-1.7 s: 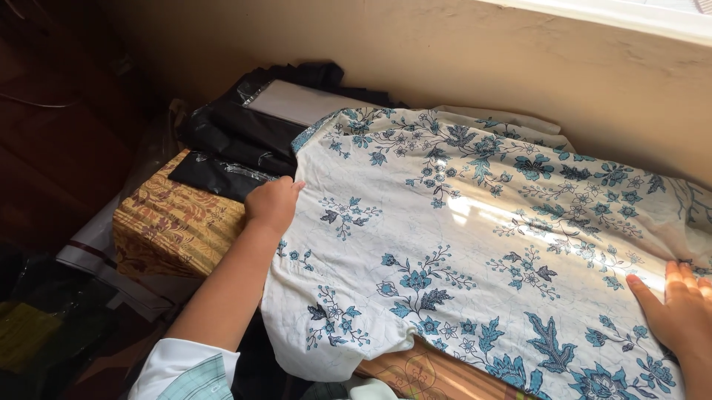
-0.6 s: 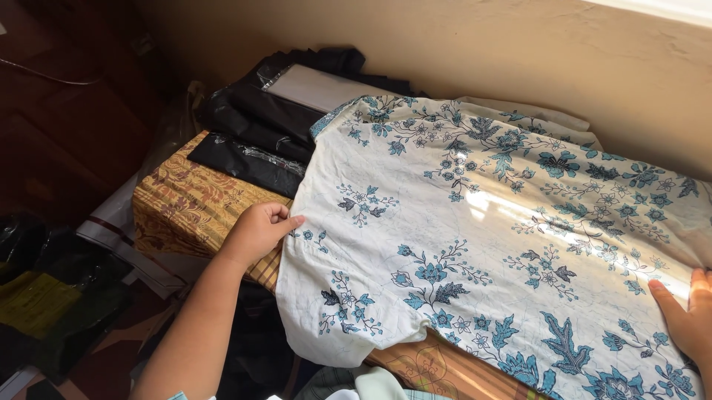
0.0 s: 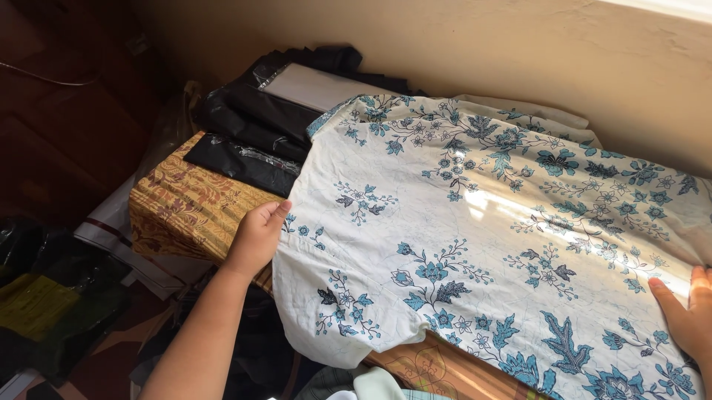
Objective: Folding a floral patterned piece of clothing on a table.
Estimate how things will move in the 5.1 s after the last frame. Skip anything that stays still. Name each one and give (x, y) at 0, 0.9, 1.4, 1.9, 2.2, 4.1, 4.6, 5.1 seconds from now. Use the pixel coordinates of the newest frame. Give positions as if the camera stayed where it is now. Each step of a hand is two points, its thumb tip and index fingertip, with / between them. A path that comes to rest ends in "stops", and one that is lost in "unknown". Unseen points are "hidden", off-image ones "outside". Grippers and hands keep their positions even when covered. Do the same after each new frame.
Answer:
white shirt with blue floral print: (495, 242) (499, 247) (504, 251) (503, 236) (493, 236) (483, 245) (482, 252) (509, 226)
left hand: (286, 204)/(280, 231) (348, 241)/(346, 205) (389, 243)/(380, 198) (415, 279)/(434, 228) (378, 257)/(389, 214) (244, 233)/(268, 236) (250, 217)/(268, 219) (333, 132)/(336, 136)

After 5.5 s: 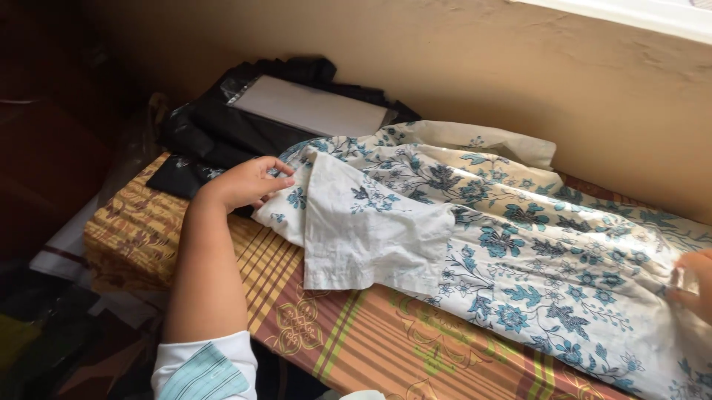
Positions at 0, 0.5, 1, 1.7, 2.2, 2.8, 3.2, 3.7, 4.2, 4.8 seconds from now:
white shirt with blue floral print: (489, 250) (483, 235) (466, 237) (461, 220) (453, 219) (457, 221) (451, 214) (477, 227) (490, 236) (489, 239)
left hand: (291, 182)/(292, 178) (285, 189)/(291, 181) (285, 203)/(288, 202) (281, 171)/(282, 168) (266, 184)/(259, 180) (263, 194)/(252, 187) (263, 166)/(254, 164) (334, 180)/(328, 177) (322, 186)/(320, 171) (283, 213)/(269, 221)
right hand: (661, 297)/(669, 272) (386, 316)/(375, 306) (428, 163)/(416, 139) (371, 182)/(360, 160) (287, 271)/(275, 220) (255, 274)/(255, 219) (297, 300)/(281, 252) (486, 338)/(490, 277) outside/(684, 357) outside

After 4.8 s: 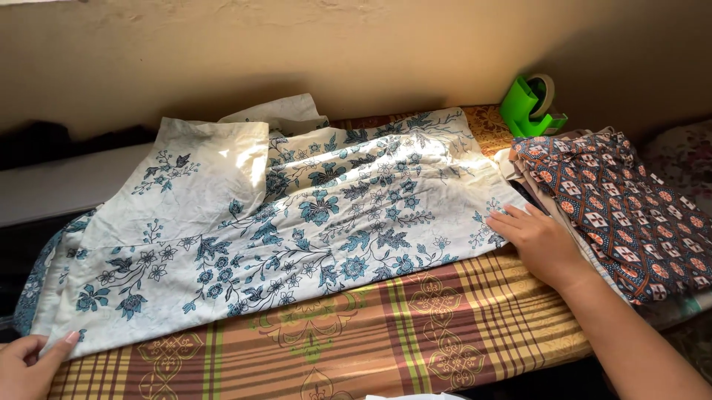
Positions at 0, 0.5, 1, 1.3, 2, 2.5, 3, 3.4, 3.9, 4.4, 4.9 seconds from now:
white shirt with blue floral print: (295, 222) (294, 261) (321, 278) (321, 278) (327, 254) (310, 279) (321, 280) (305, 281) (308, 278) (302, 276) (302, 275)
right hand: (513, 237)/(490, 219) (564, 295)/(523, 278) (520, 288)/(513, 275) (458, 165)/(455, 155) (476, 156)/(479, 149) (472, 161)/(472, 158) (397, 134)/(406, 128) (259, 132)/(267, 124) (272, 115)/(285, 109) (201, 119)/(231, 132) (196, 93)/(197, 84)

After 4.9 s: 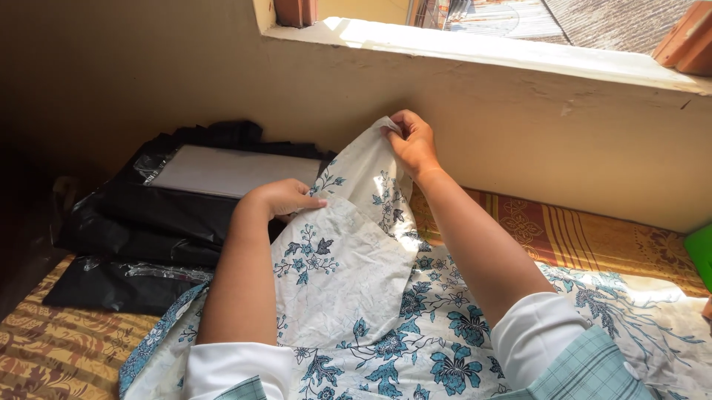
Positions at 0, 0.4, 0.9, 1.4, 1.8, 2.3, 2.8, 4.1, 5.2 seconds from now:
white shirt with blue floral print: (428, 339) (433, 338) (429, 333) (427, 342) (434, 344) (431, 343) (438, 355) (562, 375) (491, 360)
left hand: (322, 205)/(316, 208) (311, 219)/(302, 224) (289, 199)/(289, 205) (349, 199)/(343, 199) (377, 276)/(372, 268) (380, 282)/(370, 270) (389, 268)/(369, 268) outside outside
right hand: (383, 131)/(388, 125) (404, 123)/(412, 109) (396, 122)/(400, 113) (415, 165)/(418, 156) (417, 187)/(419, 182) (448, 189)/(449, 188) (600, 303)/(610, 289) outside outside

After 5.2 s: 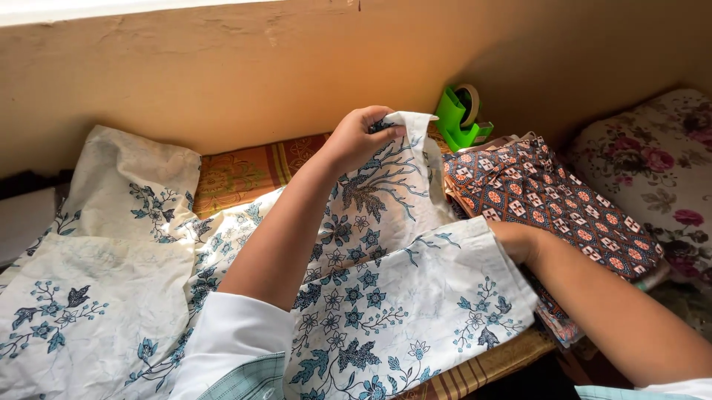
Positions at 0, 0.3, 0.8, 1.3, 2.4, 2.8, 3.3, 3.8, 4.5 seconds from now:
white shirt with blue floral print: (239, 289) (244, 289) (243, 292) (252, 304) (261, 288) (268, 286) (267, 284) (263, 294) (254, 288)
left hand: (400, 134)/(401, 124) (406, 142)/(403, 136) (399, 178)/(395, 171) (322, 185)/(316, 192) (295, 205)/(294, 187) (484, 331)/(473, 271) (477, 333)/(471, 270) (479, 295)/(466, 265) (397, 287)/(382, 256)
right hand: (461, 245)/(441, 227) (469, 260)/(457, 231) (487, 263)/(473, 218) (477, 270)/(474, 224) (515, 307)/(509, 274) (508, 333)/(501, 298) (510, 310)/(525, 312) (503, 266)/(509, 238) (438, 234)/(427, 219)

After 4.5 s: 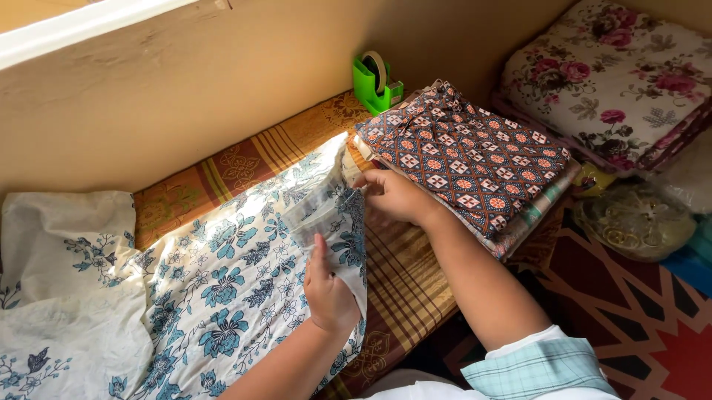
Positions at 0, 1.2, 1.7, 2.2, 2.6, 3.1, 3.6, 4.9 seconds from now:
white shirt with blue floral print: (206, 300) (213, 304) (223, 304) (226, 300) (215, 291) (212, 291) (209, 289) (224, 300)
left hand: (346, 261)/(325, 236) (361, 237)/(336, 205) (334, 223)/(304, 192) (288, 199)/(273, 185) (279, 187)/(284, 170) (275, 177)/(276, 164) (278, 177)/(276, 164) (265, 171)/(264, 181)
right hand: (368, 201)/(356, 191) (341, 151)/(339, 132) (333, 163)/(337, 156) (333, 145)/(330, 140) (309, 143)/(298, 148) (347, 148)/(332, 152) (346, 151)/(341, 147) (368, 172)/(330, 121)

